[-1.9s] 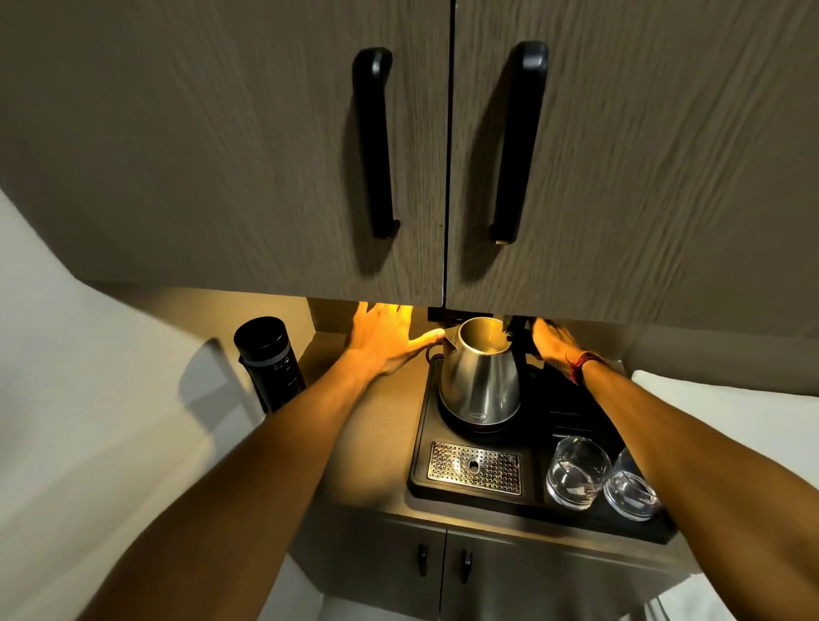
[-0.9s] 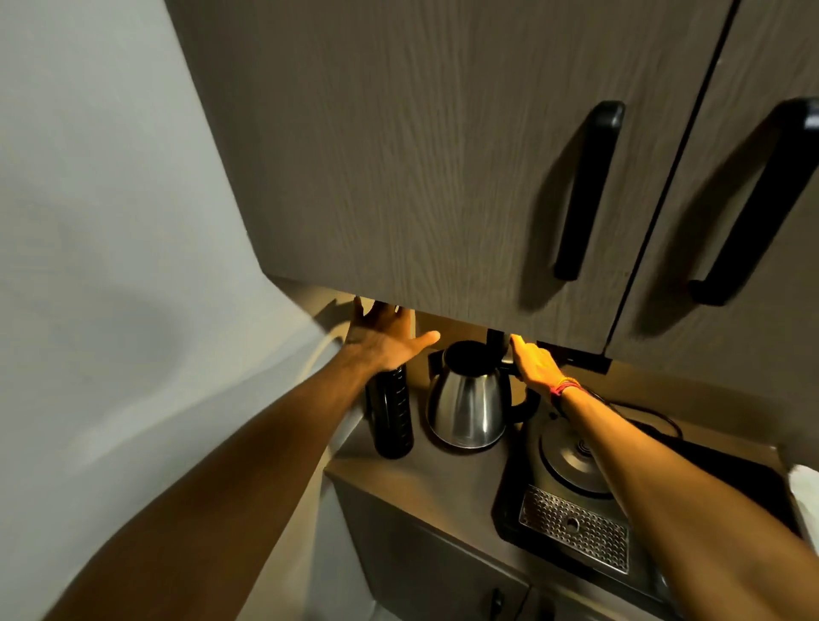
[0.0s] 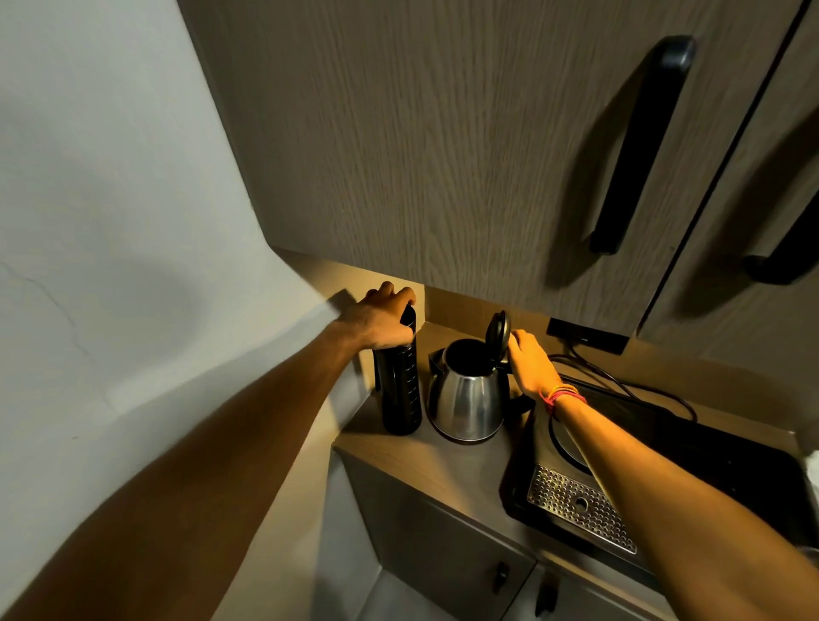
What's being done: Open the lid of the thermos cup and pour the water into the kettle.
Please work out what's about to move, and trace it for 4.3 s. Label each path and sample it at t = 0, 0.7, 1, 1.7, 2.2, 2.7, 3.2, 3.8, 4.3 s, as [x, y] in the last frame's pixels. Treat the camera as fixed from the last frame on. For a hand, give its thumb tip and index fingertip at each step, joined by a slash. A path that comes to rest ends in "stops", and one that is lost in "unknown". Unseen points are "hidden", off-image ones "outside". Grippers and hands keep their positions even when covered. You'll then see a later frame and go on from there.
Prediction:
round black thermos cap: [402, 316] [400, 316] [401, 302] [451, 457] stops
left hand: [411, 341]/[408, 304] [418, 336]/[398, 294] [425, 317]/[391, 274] [466, 452]/[445, 411] [424, 375]/[385, 346] [427, 381]/[400, 345] [435, 386]/[413, 336] [431, 392]/[413, 340] [430, 392]/[413, 340]
right hand: [502, 340]/[507, 347] [503, 355]/[501, 339] [504, 355]/[503, 338] [503, 360]/[502, 338] stops

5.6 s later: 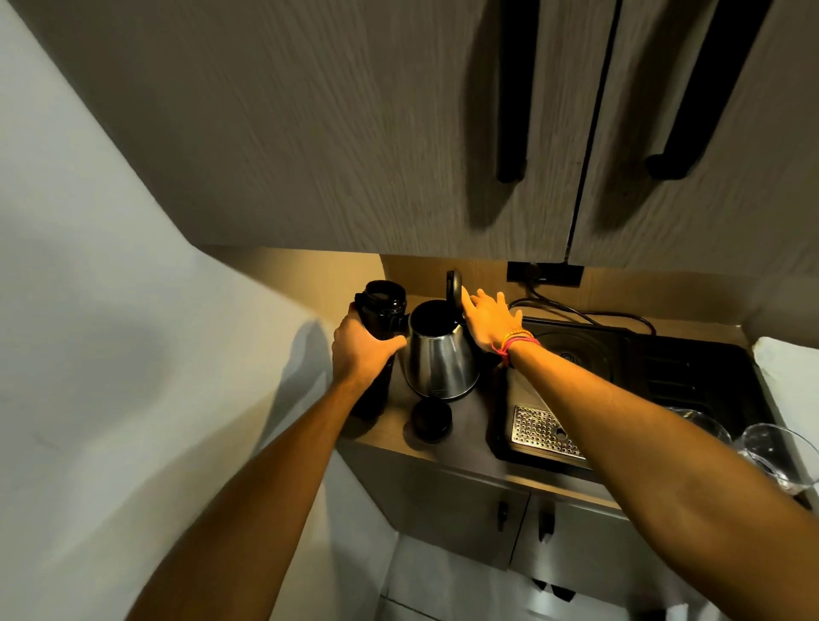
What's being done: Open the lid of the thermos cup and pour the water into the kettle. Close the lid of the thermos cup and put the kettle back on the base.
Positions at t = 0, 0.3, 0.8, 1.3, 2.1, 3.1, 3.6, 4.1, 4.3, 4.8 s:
stainless steel electric kettle: [440, 353] [438, 356] [430, 359] [438, 359] [438, 359] [438, 359] [438, 359] [442, 357] [443, 357] [467, 336]
tall black thermos bottle: [375, 352] [363, 360] [357, 363] [357, 357] [357, 357] [361, 368] [357, 351] stops
round black thermos cap: [431, 419] [431, 419] [431, 419] [431, 419] [423, 422] [336, 305] stops
left hand: [404, 339]/[370, 314] [385, 351]/[346, 328] [369, 324]/[322, 300] [425, 355]/[406, 302] [396, 432]/[394, 392] [369, 340]/[336, 328] [372, 364]/[329, 357] [456, 346]/[431, 304] [455, 361]/[421, 300] [485, 336]/[446, 287]
right hand: [466, 321]/[460, 287] [434, 304]/[459, 314] [416, 318]/[425, 292] [430, 325]/[434, 297] [428, 449]/[413, 405] [336, 333]/[319, 292] [351, 319]/[369, 278] [477, 339]/[472, 316] [488, 342]/[481, 323] [517, 309]/[511, 293]

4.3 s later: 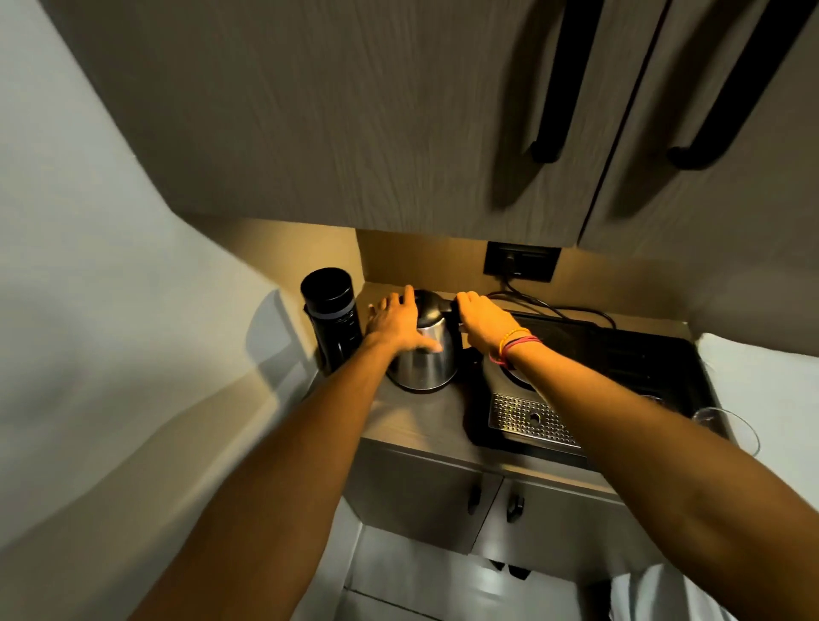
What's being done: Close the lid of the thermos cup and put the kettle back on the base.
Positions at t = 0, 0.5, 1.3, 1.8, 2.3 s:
stainless steel electric kettle: [424, 346] [450, 324] [559, 331] [554, 336] [566, 338]
left hand: [439, 349]/[406, 288] [471, 325]/[433, 275] [597, 335]/[552, 278] [586, 332]/[544, 273] [575, 340]/[542, 276]
right hand: [471, 331]/[464, 312] [501, 299]/[495, 284] [624, 312]/[616, 294] [612, 315]/[619, 282] [629, 327]/[634, 288]

